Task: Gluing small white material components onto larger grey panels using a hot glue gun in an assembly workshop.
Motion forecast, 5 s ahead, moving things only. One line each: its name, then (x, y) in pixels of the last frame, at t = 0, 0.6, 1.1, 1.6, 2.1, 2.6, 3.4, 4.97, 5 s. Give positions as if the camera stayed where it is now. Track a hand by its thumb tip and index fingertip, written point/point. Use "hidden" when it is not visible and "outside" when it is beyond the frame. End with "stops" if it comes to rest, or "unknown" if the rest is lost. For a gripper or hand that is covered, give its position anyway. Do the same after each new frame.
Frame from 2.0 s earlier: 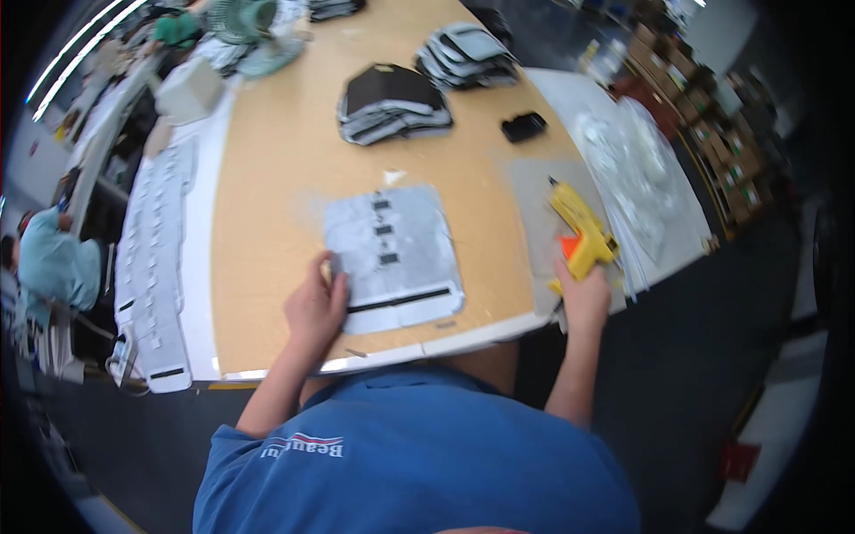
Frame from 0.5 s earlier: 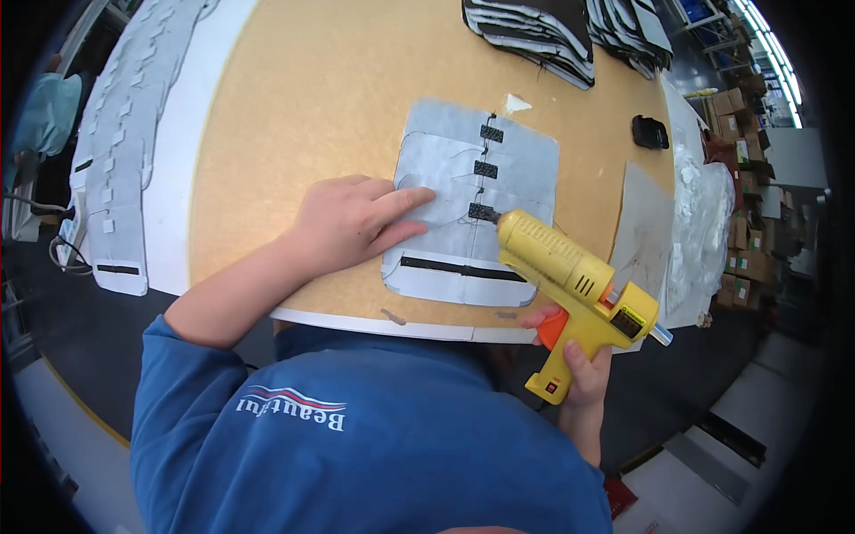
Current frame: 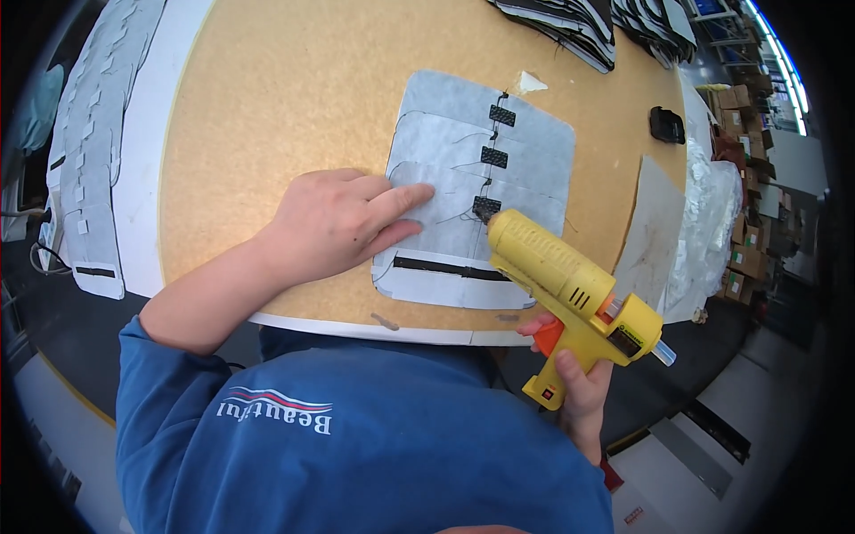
right hand: (556, 355)/(562, 299) (555, 354)/(563, 299) (555, 346)/(560, 288) (565, 346)/(566, 294) (574, 342)/(563, 302) (570, 349)/(555, 311) (572, 340)/(559, 302) (566, 351)/(555, 312) (565, 351)/(555, 313)

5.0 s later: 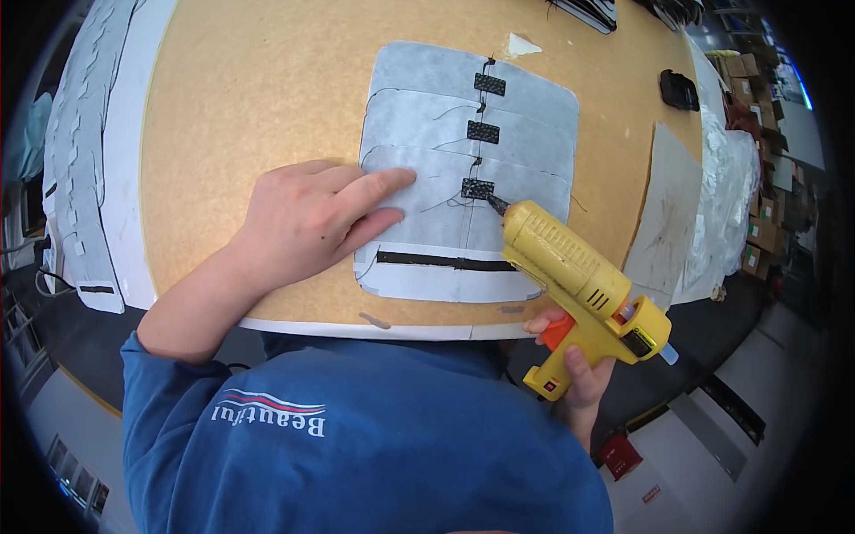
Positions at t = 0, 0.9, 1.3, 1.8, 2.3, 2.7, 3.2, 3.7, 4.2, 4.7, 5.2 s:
yellow hot glue gun: (584, 288) (569, 279) (587, 277) (588, 278) (587, 286) (587, 285) (575, 279) (573, 287) (590, 285) stops
right hand: (573, 347)/(563, 301) (547, 347)/(554, 286) (575, 337)/(565, 295) (575, 339)/(563, 295) (575, 345)/(561, 304) (577, 342)/(561, 299) (556, 346)/(559, 284) (552, 349)/(555, 292) (575, 343)/(563, 299) stops

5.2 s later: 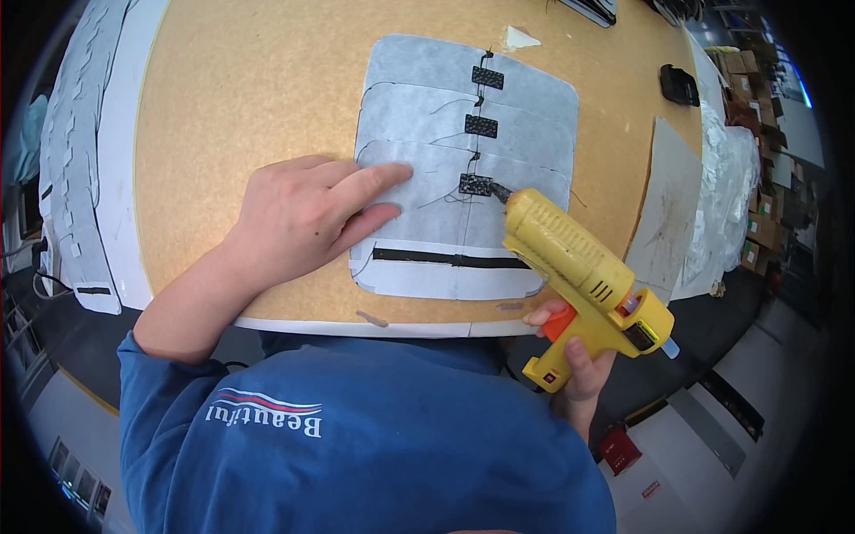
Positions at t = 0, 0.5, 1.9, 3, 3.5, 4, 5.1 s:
yellow hot glue gun: (586, 280) (585, 285) (662, 267) stops
stack of small white pieces: hidden hidden (311, 249) hidden (386, 287) (384, 172) hidden
small white rectangular piece: hidden hidden hidden hidden (451, 313) (463, 218) (470, 187)
right hand: (574, 337)/(559, 296) (573, 342)/(560, 301) (657, 289)/(644, 270) (480, 309)/(471, 292) (457, 302)/(459, 289) (473, 221)/(483, 221) (481, 228)/(492, 197)

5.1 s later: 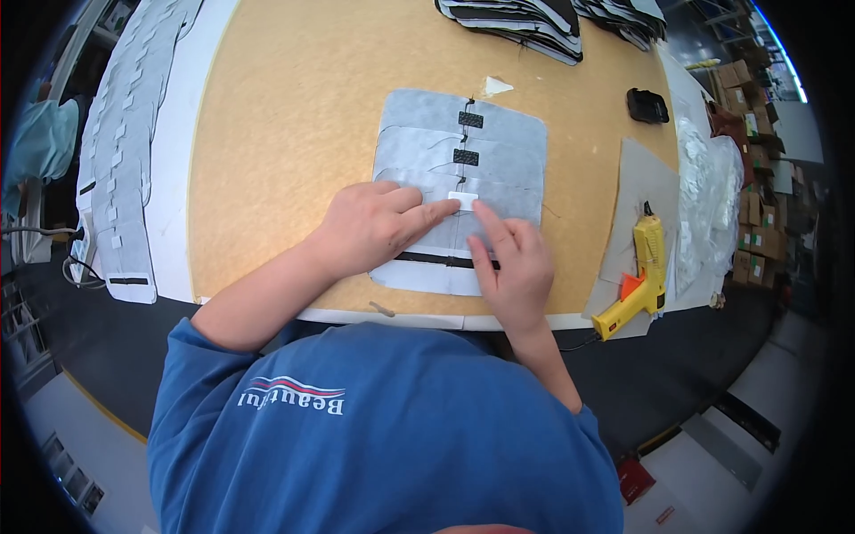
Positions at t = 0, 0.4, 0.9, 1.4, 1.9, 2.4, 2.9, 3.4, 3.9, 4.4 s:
yellow hot glue gun: (648, 267) (648, 267) (648, 267) (648, 267) (642, 263) (647, 263) (686, 307) (578, 223) (563, 223) (565, 225)
left hand: (428, 220)/(454, 206) (419, 219)/(455, 200) (431, 224)/(458, 204) (435, 219)/(458, 185) (358, 121)/(389, 121) (361, 126)/(385, 132) (388, 150)/(409, 165) (424, 168)/(430, 147) (424, 186)/(433, 170) (425, 186)/(429, 172)
right hand: (475, 239)/(481, 212) (467, 237)/(472, 206) (465, 240)/(473, 203) (491, 231)/(520, 195) (630, 281)/(645, 296) (631, 281)/(634, 275) (659, 340)/(669, 286) (568, 279)/(565, 227) (561, 270)/(552, 234) (557, 277)/(555, 231)

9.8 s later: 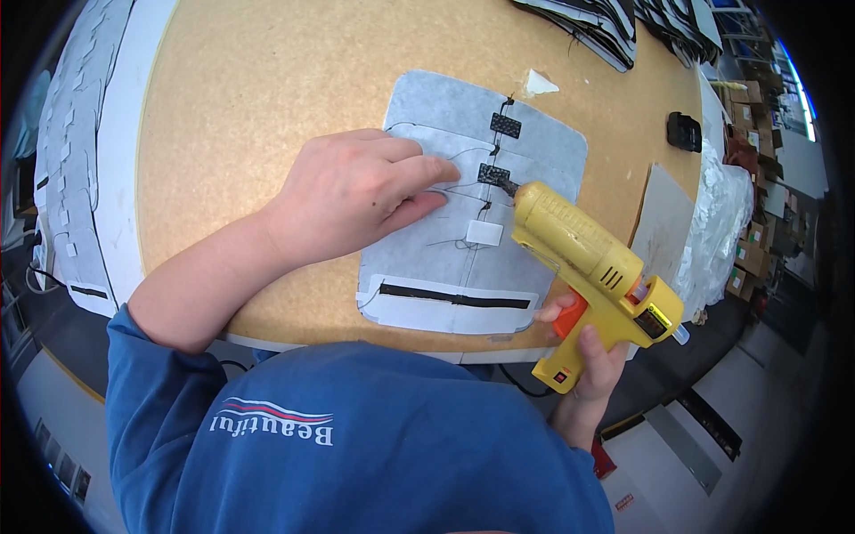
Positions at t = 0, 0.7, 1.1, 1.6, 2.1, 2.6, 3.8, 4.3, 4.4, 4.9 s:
yellow hot glue gun: (597, 271) (602, 263) (601, 276) (600, 264) (594, 265) (598, 278) (658, 282) (659, 303) stops
stack of small white pieces: hidden hidden hidden hidden hidden hidden (397, 199) (418, 287) (422, 293) (437, 287)
small white rectangular piece: hidden hidden hidden hidden hidden hidden (468, 169) (442, 296) (447, 303) (486, 298)
left hand: (432, 200)/(447, 179) (428, 199)/(450, 175) (431, 199)/(452, 172) (429, 198)/(452, 174) (431, 195)/(466, 160) (430, 191)/(467, 151) (397, 255)/(463, 143) (427, 320)/(477, 253) (433, 323)/(478, 268) (445, 312)/(480, 278)
right hand: (580, 330)/(578, 281) (597, 316)/(574, 284) (585, 330)/(583, 282) (582, 321)/(582, 275) (581, 324)/(579, 268) (582, 331)/(579, 283) (657, 305)/(643, 282) (642, 335)/(640, 329) (600, 342)/(620, 338) (495, 314)/(508, 306)

